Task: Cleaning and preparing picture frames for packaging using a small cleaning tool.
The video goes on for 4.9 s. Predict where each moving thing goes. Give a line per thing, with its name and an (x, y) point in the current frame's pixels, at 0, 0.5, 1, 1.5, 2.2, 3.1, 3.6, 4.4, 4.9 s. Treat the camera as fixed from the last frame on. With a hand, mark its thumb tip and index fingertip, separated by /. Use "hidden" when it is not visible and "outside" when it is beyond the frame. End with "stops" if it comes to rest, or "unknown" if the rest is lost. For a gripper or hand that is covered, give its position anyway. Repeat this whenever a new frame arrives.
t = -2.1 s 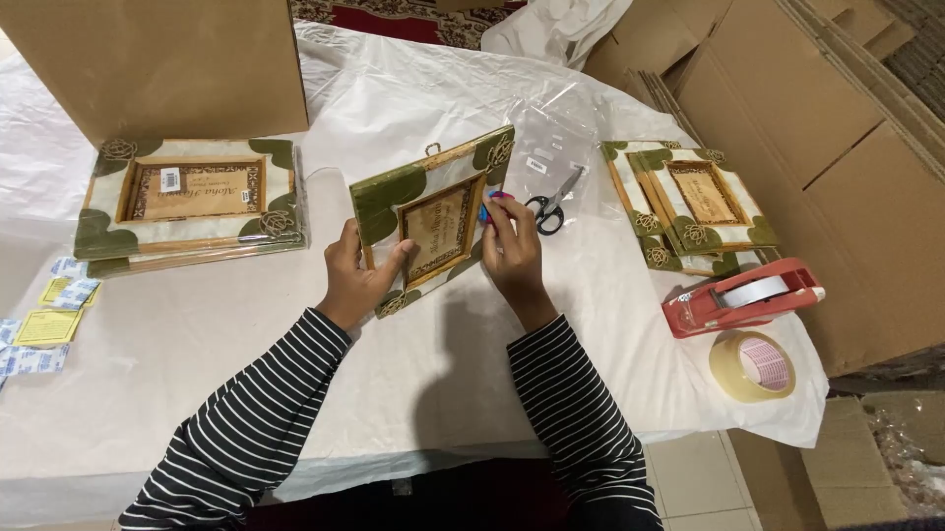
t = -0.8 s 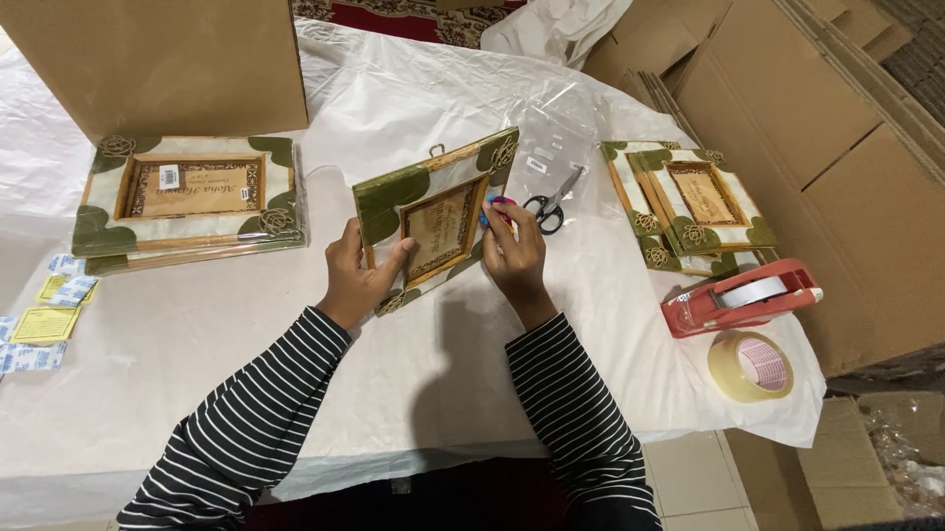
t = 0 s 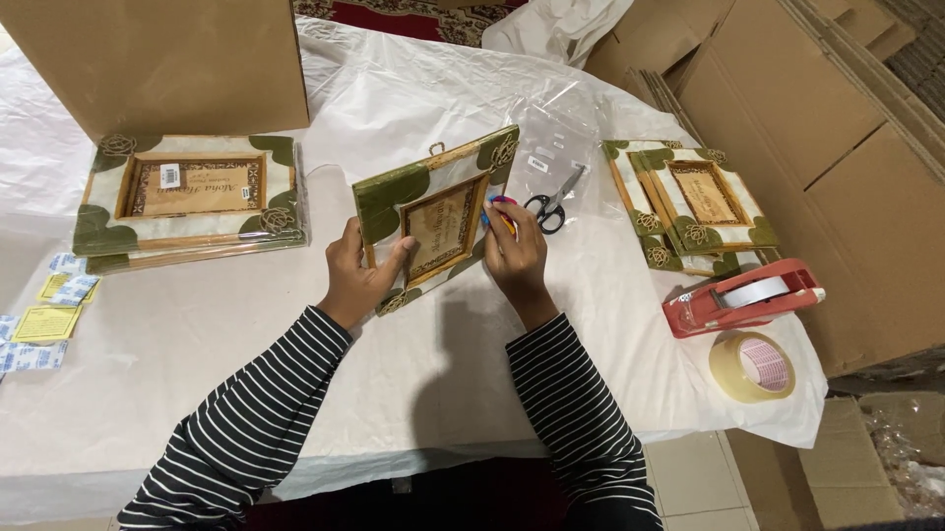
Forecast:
pink and blue patterned cloth: (498, 212) (499, 212) (494, 211) (494, 212) (505, 211) (495, 223) (466, 252) (473, 250) (462, 269)
left hand: (408, 241)/(386, 225) (408, 243)/(386, 227) (405, 246)/(386, 229) (407, 245)/(386, 229) (407, 251)/(387, 235) (405, 230)/(378, 211) (408, 236)/(382, 218) (423, 259)/(402, 243) (403, 240)/(382, 224)
right hand: (493, 217)/(485, 204) (497, 216)/(487, 205) (493, 221)/(485, 217) (490, 221)/(483, 217) (501, 218)/(500, 211) (493, 218)/(491, 216) (462, 235)/(464, 239) (477, 225)/(484, 228) (464, 250)/(471, 245)

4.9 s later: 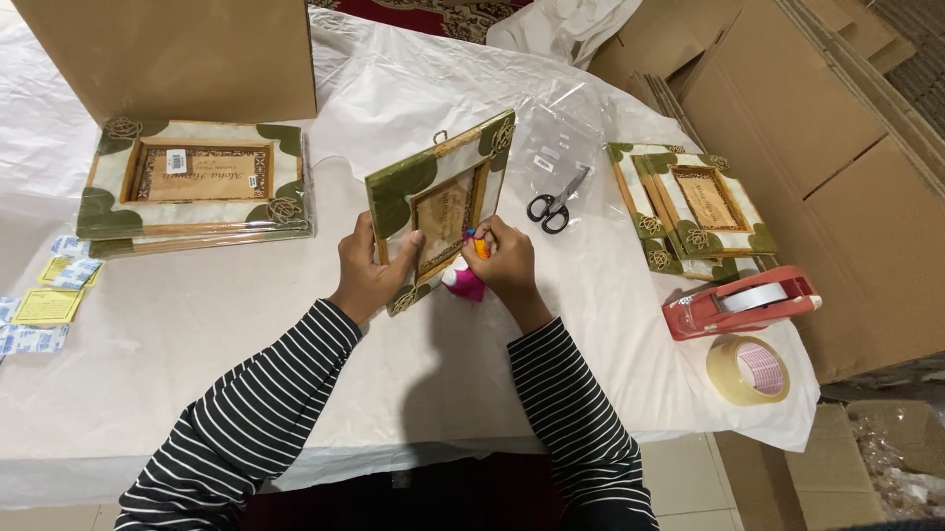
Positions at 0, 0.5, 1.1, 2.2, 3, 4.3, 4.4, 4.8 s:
right hand: (472, 246)/(479, 242) (471, 250)/(485, 247) (479, 231)/(488, 232) (461, 259)/(460, 255) (455, 260)/(455, 258) (455, 261)/(454, 262) (460, 258)/(458, 257) (447, 266)/(446, 264)

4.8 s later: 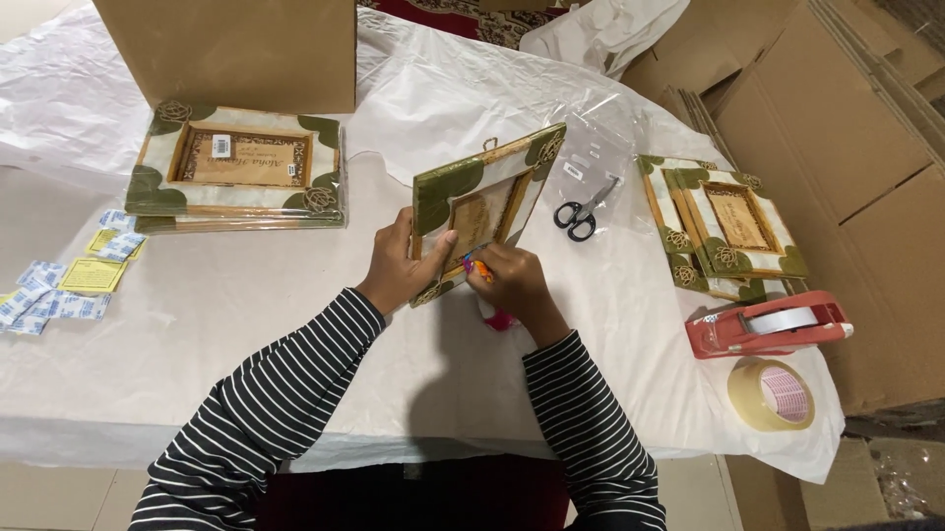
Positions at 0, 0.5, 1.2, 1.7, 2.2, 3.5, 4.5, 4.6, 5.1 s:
pink and blue patterned cloth: (481, 274) (481, 276) (489, 273) (463, 280) (494, 275) (454, 278) (480, 238) (483, 233) (509, 213)
left hand: (452, 235)/(435, 217) (451, 234)/(434, 217) (454, 234)/(438, 217) (452, 234)/(436, 213) (453, 232)/(437, 214) (446, 238)/(435, 222) (456, 244)/(450, 238) (453, 241)/(447, 237) (443, 233)/(441, 227)
right hand: (473, 265)/(472, 264) (472, 264)/(475, 264) (489, 255)/(487, 256) (458, 276)/(463, 279) (498, 256)/(495, 255) (451, 275)/(447, 267) (464, 275)/(479, 237) (474, 261)/(492, 223) (503, 241)/(513, 205)

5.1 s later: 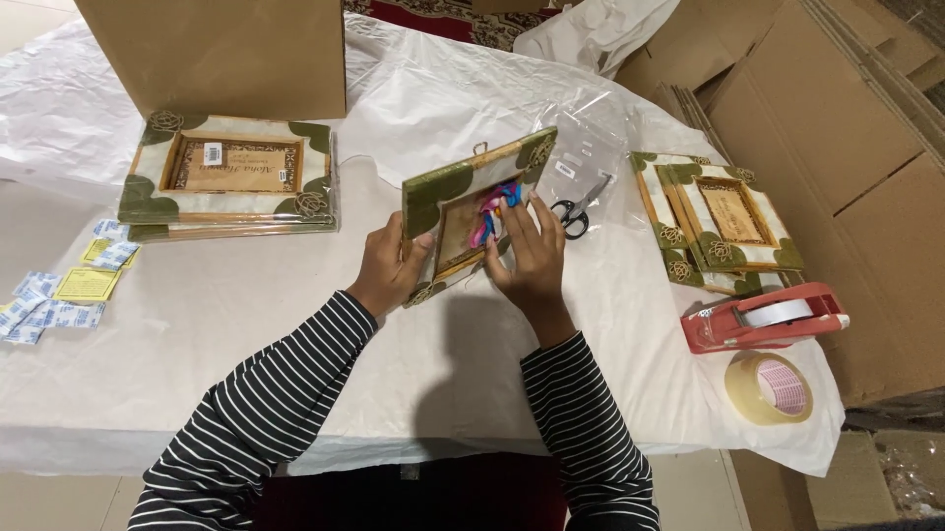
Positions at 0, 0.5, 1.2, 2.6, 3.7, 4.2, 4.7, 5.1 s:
green and cream picture frame: (472, 215) (436, 198) (439, 199) (433, 198) (519, 248) (521, 262) stops
pink and blue patterned cloth: (496, 211) (468, 237) (493, 263) (496, 246) (589, 206) (625, 232) (570, 249) (579, 236)
left hand: (429, 232)/(428, 226) (391, 201)/(395, 180) (391, 206)/(394, 181) (388, 200)/(391, 178) (465, 282)/(462, 260) (460, 286)/(460, 269) stops
right hand: (492, 239)/(500, 203) (472, 251)/(467, 228) (498, 248)/(496, 241) (498, 233)/(498, 218) (541, 237)/(594, 200) (552, 254)/(631, 247) (550, 275)/(576, 258) (568, 291)/(591, 237)

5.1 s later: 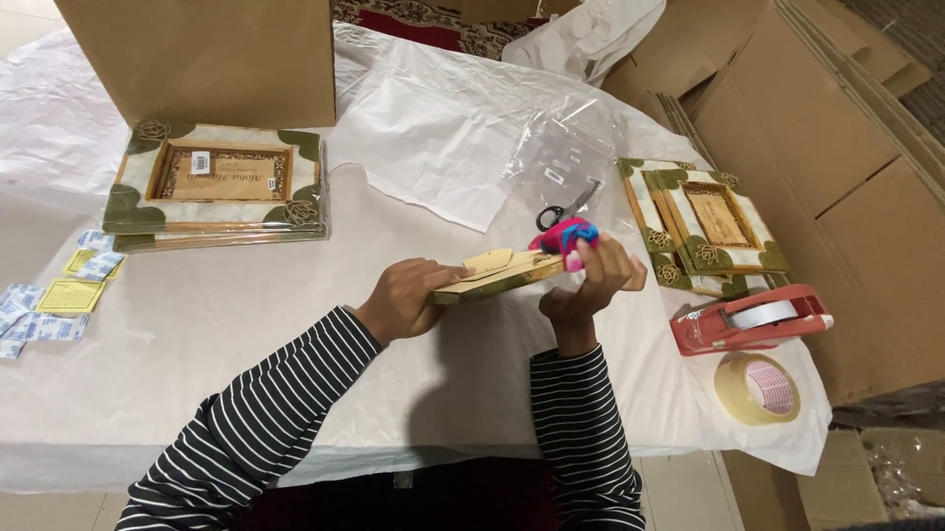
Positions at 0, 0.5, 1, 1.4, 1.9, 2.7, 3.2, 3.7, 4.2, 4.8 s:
green and cream picture frame: (517, 271) (521, 272) (509, 264) (473, 223) (457, 228) (440, 211) (468, 232) (460, 235) (450, 252) (455, 256)
pink and blue patterned cloth: (569, 242) (558, 260) (593, 236) (589, 208) (535, 224) (447, 250) (461, 253) (481, 193) (441, 220) (537, 286)
left hand: (449, 297)/(452, 281) (457, 297)/(456, 283) (453, 281)/(447, 262) (406, 228)/(416, 221) (383, 209)/(390, 180) (468, 288)/(477, 256) (447, 268)/(466, 274) (426, 256)/(438, 264) (417, 245)/(431, 242) (431, 262)/(440, 257)
right hand: (558, 296)/(580, 242) (516, 330)/(547, 262) (598, 308)/(625, 244) (604, 241)/(616, 201) (482, 256)/(508, 247) (433, 309)/(442, 267) (413, 328)/(440, 263) (431, 289)/(477, 198) (399, 319)/(433, 226) (509, 234)/(521, 187)

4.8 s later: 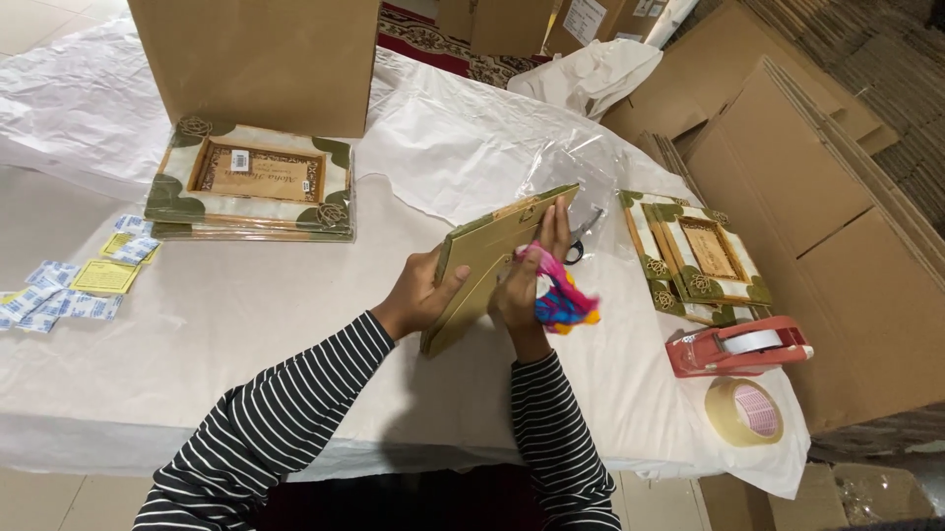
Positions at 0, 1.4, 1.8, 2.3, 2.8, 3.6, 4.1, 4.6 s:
green and cream picture frame: (487, 263) (482, 251) (482, 243) (457, 239) (454, 239) (460, 249) (467, 237) (449, 237)
pink and blue patterned cloth: (560, 295) (445, 290) (438, 286) (504, 178) (438, 186) (494, 189) (548, 188) (444, 193)
left hand: (467, 266)/(472, 263) (450, 240)/(452, 253) (435, 242)/(444, 265) (446, 242)/(436, 263) (431, 247)/(430, 264) (440, 251)/(438, 266) (434, 242)/(449, 229) (403, 235)/(432, 204)
right hand: (538, 247)/(551, 205) (442, 273)/(453, 242) (430, 265)/(437, 247) (535, 157)/(551, 116) (437, 195)/(435, 113) (527, 130)/(520, 101) (585, 154)/(578, 149) (448, 174)/(440, 171)

